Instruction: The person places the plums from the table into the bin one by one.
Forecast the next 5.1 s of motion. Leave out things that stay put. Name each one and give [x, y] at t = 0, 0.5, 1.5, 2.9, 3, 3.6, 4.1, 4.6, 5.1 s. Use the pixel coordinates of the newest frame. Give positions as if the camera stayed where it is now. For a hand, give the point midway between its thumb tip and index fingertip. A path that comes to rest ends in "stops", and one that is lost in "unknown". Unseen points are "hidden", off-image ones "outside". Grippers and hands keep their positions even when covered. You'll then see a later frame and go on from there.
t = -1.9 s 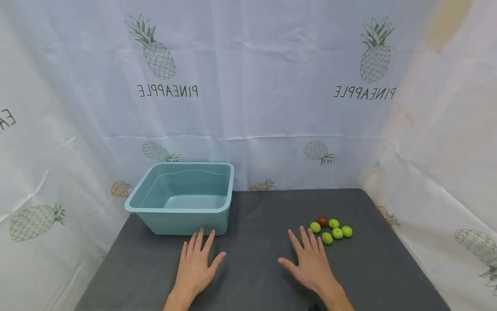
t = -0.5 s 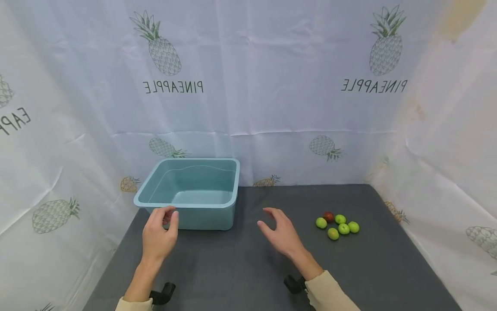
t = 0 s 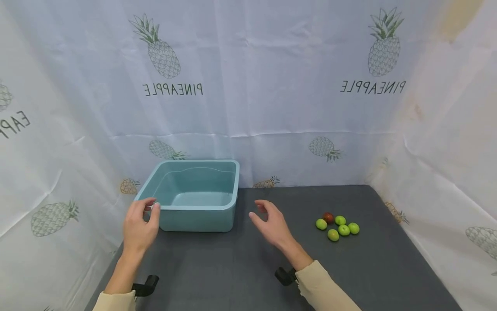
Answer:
teal plastic bin: [190, 195] [190, 195] [192, 195] [197, 199] [197, 200] [202, 201] [209, 202] [214, 203] [222, 204]
left hand: [152, 205] [136, 198] [140, 193] [146, 199] [147, 199] [151, 201] [158, 202] [164, 203] [171, 204]
right hand: [252, 210] [242, 200] [228, 194] [237, 198] [238, 198] [244, 199] [253, 200] [259, 202] [267, 203]

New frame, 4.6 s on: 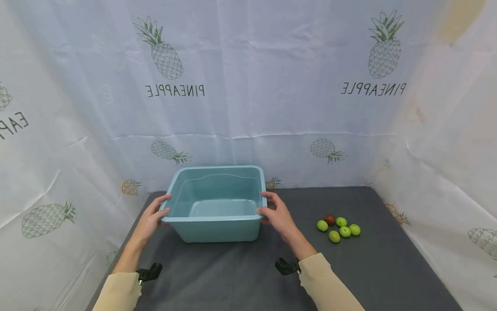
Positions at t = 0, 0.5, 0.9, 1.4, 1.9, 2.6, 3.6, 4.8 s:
teal plastic bin: [216, 203] [223, 205] [229, 206] [238, 206] [245, 207] [252, 209] [260, 213] [260, 214]
left hand: [166, 203] [173, 204] [178, 205] [188, 205] [195, 207] [204, 209] [212, 208] [215, 212]
right hand: [260, 202] [268, 203] [274, 204] [284, 205] [293, 206] [302, 207] [311, 212] [336, 216]

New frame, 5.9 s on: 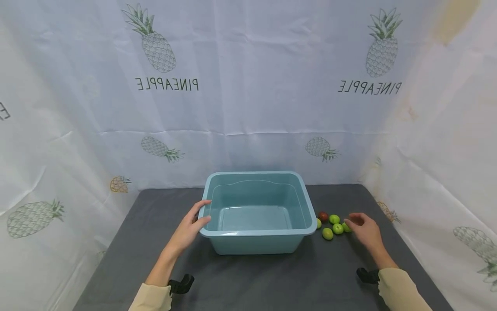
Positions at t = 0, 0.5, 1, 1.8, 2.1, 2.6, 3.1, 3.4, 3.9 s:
green plum: [347, 227] [348, 228] [347, 223] [341, 211] [337, 207] [330, 202] [318, 197] [310, 191] [295, 181]
right hand: [351, 220] [352, 226] [350, 220] [343, 209] [339, 206] [330, 201] [318, 196] [310, 192] [293, 181]

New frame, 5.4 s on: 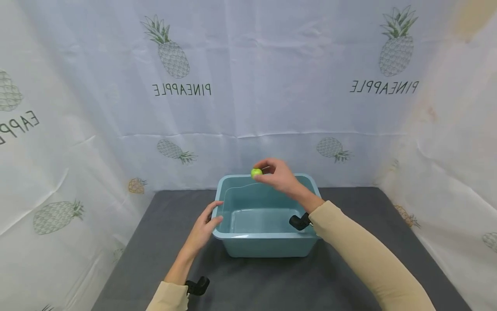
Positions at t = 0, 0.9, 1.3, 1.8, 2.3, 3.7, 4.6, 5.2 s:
green plum: [256, 174] [237, 182] [235, 185] [234, 187] [247, 215] stops
right hand: [254, 175] [239, 185] [236, 189] [235, 193] [237, 188] [284, 176] [316, 192] [333, 200]

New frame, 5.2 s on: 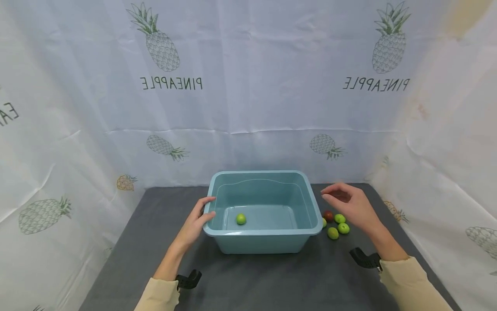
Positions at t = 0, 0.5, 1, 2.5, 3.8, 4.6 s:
yellowish-green plum: [333, 233] [333, 233] [333, 233] [331, 234] [329, 230] [330, 220]
right hand: [325, 197] [336, 207] [339, 217] [332, 234] [329, 231] [330, 219]

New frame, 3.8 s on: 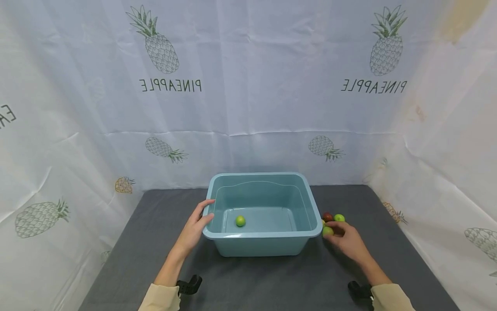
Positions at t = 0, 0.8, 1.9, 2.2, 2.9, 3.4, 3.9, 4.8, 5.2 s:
yellowish-green plum: [328, 232] [329, 221] [324, 203] [321, 199] [309, 190] [295, 184] [278, 183] [261, 177] [254, 178]
right hand: [328, 233] [329, 221] [325, 202] [321, 200] [308, 190] [294, 185] [277, 183] [259, 177] [251, 178]

